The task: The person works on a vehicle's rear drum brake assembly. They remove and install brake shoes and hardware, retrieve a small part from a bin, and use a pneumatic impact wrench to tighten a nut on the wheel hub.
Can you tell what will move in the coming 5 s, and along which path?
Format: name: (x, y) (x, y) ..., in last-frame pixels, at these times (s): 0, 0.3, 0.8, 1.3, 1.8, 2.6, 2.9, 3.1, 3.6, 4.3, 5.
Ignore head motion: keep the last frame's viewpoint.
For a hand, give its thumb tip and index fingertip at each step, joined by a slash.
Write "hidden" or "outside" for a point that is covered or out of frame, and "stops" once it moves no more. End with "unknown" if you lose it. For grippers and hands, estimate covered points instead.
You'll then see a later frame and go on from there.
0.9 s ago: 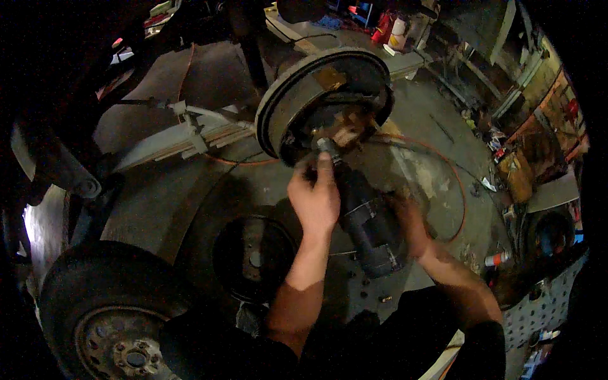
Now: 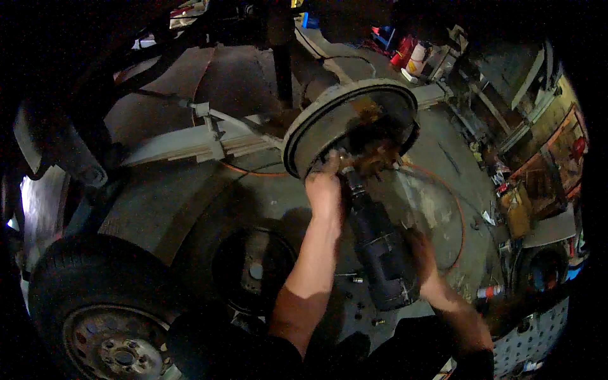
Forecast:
black impact wrench with socket: (381, 247) (384, 249) (371, 246) (370, 248) (371, 249) (377, 246) (372, 252) (370, 255) (377, 254) (412, 256) (455, 255)
left hand: (332, 150)/(339, 153) (333, 155)/(344, 163) (326, 173)/(332, 152) (326, 181)/(334, 153) (325, 187)/(327, 166) (363, 195)/(370, 200) (332, 184)/(328, 179) (335, 178)/(327, 159) (331, 152)/(341, 152) (342, 177)/(344, 172) (362, 182)/(363, 175)
right hand: (395, 258)/(397, 234) (398, 261)/(401, 237) (389, 262)/(391, 225) (394, 249)/(387, 229) (397, 246)/(387, 226) (405, 241)/(398, 221) (401, 245)/(394, 219) (397, 250)/(391, 222) (398, 250)/(393, 226) (405, 255)/(403, 236) (437, 264)/(444, 239)

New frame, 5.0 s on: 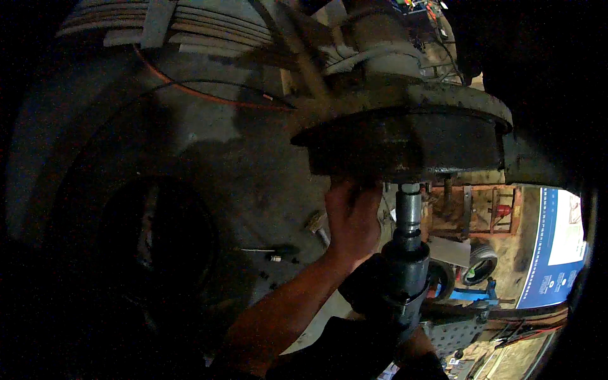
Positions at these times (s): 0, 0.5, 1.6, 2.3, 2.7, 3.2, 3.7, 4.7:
black impact wrench with socket: (405, 275) (410, 294) (365, 266) (333, 239) (332, 248) (327, 248) (319, 252) (317, 236)
silver lug nut: (409, 188) hidden (370, 172) (347, 169) (337, 168) stops
left hand: (373, 189)/(376, 178) (387, 212)/(385, 194) (383, 201)/(380, 200) (344, 176)/(343, 171) (349, 191)/(347, 197) (341, 195)/(343, 196) (327, 203)/(330, 210) (285, 178)/(299, 175)
right hand: (386, 279)/(394, 254) (407, 305)/(419, 280) (352, 292)/(363, 264) (313, 263)/(319, 236) (314, 264)/(316, 238) (314, 264)/(314, 243) (314, 268)/(311, 244) (337, 278)/(342, 273)

